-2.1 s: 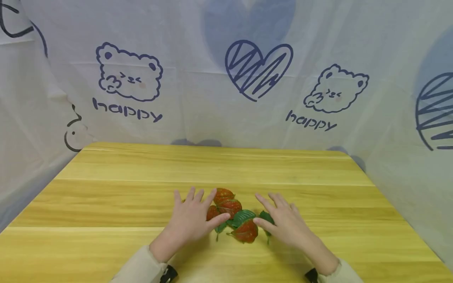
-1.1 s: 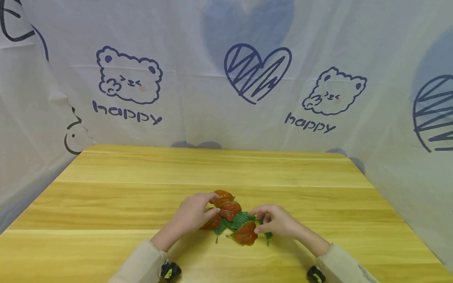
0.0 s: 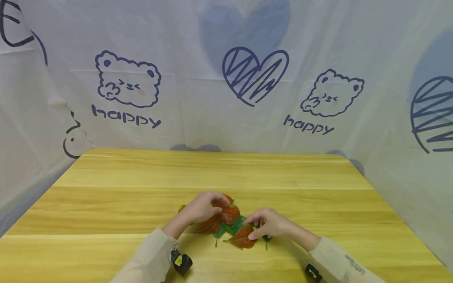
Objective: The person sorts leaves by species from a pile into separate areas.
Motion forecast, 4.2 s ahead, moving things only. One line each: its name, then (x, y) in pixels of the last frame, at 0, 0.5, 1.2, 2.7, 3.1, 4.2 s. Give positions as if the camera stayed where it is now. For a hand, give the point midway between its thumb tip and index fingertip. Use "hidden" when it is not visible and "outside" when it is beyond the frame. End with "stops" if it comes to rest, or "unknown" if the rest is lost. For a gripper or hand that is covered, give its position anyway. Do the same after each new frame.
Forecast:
red leaf: (229, 215) (230, 215) (225, 206) (191, 181) (181, 183) (176, 191)
left hand: (225, 204) (226, 207) (223, 199) (188, 178) (180, 179) (174, 186)

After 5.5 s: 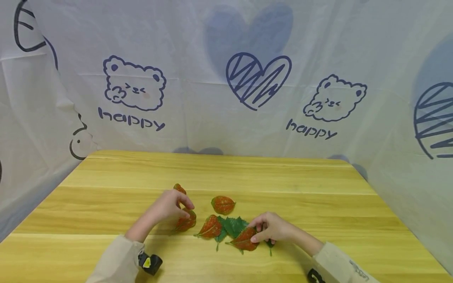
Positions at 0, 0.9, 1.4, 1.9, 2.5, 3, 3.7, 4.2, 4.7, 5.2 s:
green leaf: (270, 241) (270, 241) (270, 235) (270, 234) (269, 233) (270, 233) (277, 215) (285, 203) (289, 200) (288, 200)
left hand: (192, 209) (187, 217) stops
right hand: (246, 229) (249, 227) (258, 224) (263, 227) (262, 227) (266, 229) (275, 212) (282, 199) stops

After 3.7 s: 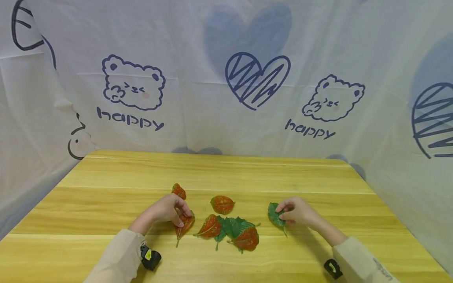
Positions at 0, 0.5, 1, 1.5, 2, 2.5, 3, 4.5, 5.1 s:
green leaf: (276, 215) (284, 202) (288, 199) stops
left hand: (187, 217) (187, 217) (187, 217) (187, 217) (187, 217) (187, 216) (187, 216) (188, 214) (190, 208)
right hand: (274, 211) (281, 199) (285, 197) (284, 199) (278, 198) (268, 205) (257, 213) (247, 223) (247, 223)

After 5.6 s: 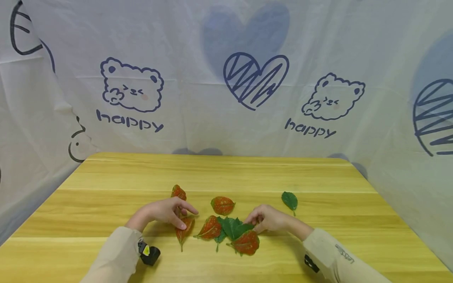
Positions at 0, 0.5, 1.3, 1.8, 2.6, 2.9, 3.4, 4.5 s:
red leaf: (185, 228) (186, 238) (189, 232) (193, 213) (193, 190) (193, 191) (188, 193) (188, 196)
left hand: (193, 216) (186, 224) (184, 218) (189, 203) (192, 181) (194, 183) (191, 184) (187, 182)

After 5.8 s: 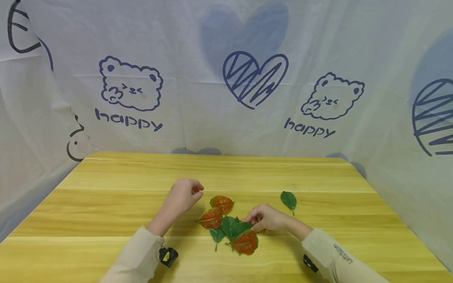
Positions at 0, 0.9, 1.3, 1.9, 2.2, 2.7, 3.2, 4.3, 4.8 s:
green leaf: (242, 226) (242, 226) (242, 226) (242, 225) (241, 224) (245, 216) (252, 210) (290, 193) (304, 192)
left hand: (203, 190) (215, 206) (218, 213) (215, 219) stops
right hand: (246, 223) (247, 223) (247, 223) (245, 222) (247, 223) (252, 214) (258, 209) (292, 193) (303, 193)

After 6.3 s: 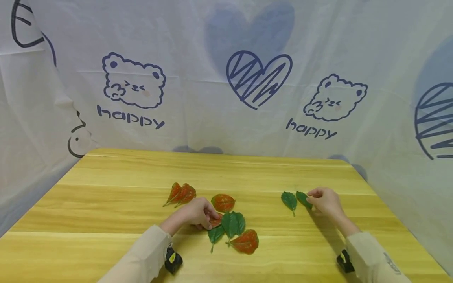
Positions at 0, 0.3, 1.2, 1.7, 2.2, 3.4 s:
left hand: (215, 219) (215, 219) (215, 219) (215, 219) (216, 219) (228, 205)
right hand: (302, 195) (294, 195) (261, 213) (250, 228) (247, 232) (246, 237)

